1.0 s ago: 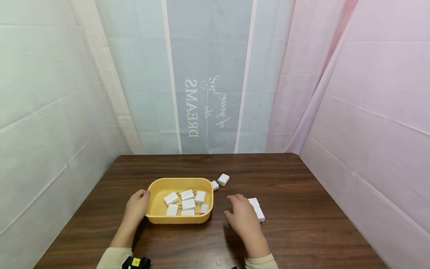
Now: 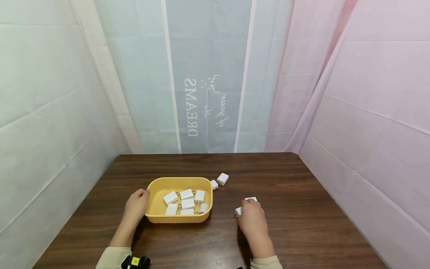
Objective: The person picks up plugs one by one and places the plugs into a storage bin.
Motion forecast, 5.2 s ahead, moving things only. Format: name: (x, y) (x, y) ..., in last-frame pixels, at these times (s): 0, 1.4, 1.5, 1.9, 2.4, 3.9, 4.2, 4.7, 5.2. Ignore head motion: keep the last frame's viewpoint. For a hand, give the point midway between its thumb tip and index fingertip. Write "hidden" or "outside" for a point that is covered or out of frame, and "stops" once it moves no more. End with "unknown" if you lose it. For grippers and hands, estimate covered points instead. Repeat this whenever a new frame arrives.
white USB wall plug: (239, 211) (237, 210) (235, 209) (228, 206) (212, 203) (171, 203) (166, 202) (161, 203) (158, 205)
right hand: (245, 211) (241, 209) (240, 208) (231, 205) (213, 202) (172, 203) (167, 202) (162, 201) (159, 204)

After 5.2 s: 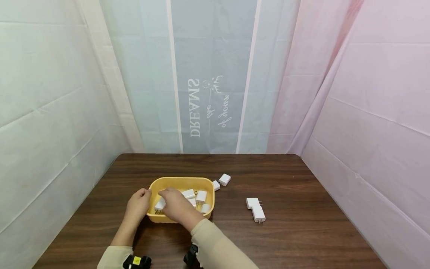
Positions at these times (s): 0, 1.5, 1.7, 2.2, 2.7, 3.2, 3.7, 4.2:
right hand: (161, 204) (156, 207) (155, 208) (154, 205) (159, 207) (161, 206) (171, 197) (182, 190)

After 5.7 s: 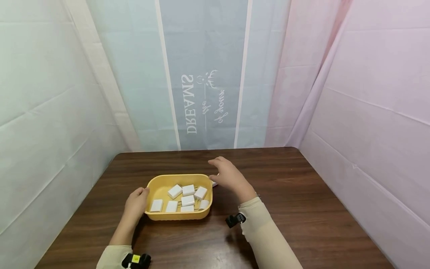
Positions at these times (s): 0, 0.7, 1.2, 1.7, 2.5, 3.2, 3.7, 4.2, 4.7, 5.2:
white USB wall plug: (214, 183) (214, 183) (214, 181) (214, 181) (214, 184) (217, 181) (219, 176) (215, 175) (209, 178) (203, 180)
right hand: (211, 170) (213, 175) (213, 179) (213, 181) (216, 185) (221, 183) (223, 178) (218, 176) (212, 180) (206, 181)

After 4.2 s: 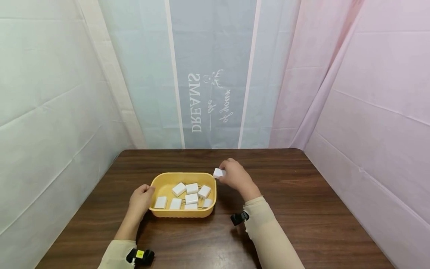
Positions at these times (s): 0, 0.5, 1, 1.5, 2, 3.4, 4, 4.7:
white USB wall plug: (219, 173) (213, 176) (207, 178) (198, 178) (190, 179) (172, 186) (164, 187) (161, 187)
right hand: (223, 175) (216, 178) (210, 179) (199, 179) (193, 181) (175, 190) (168, 194) (165, 190)

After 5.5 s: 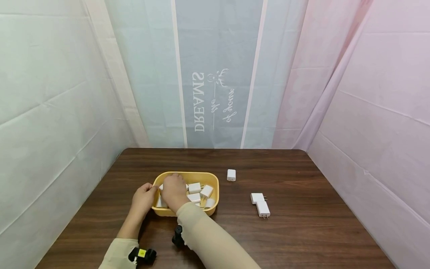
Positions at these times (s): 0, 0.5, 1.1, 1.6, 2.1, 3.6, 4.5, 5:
right hand: (167, 188) (168, 189) (169, 190) (168, 191) (167, 192) (176, 188) (186, 181) (193, 178)

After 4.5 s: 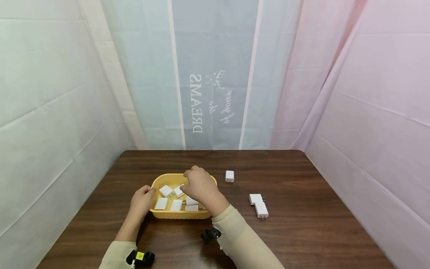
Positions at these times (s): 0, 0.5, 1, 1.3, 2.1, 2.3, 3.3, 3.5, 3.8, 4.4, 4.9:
right hand: (184, 183) (191, 179) (199, 174) (205, 172) (221, 165) (223, 165) (228, 173) stops

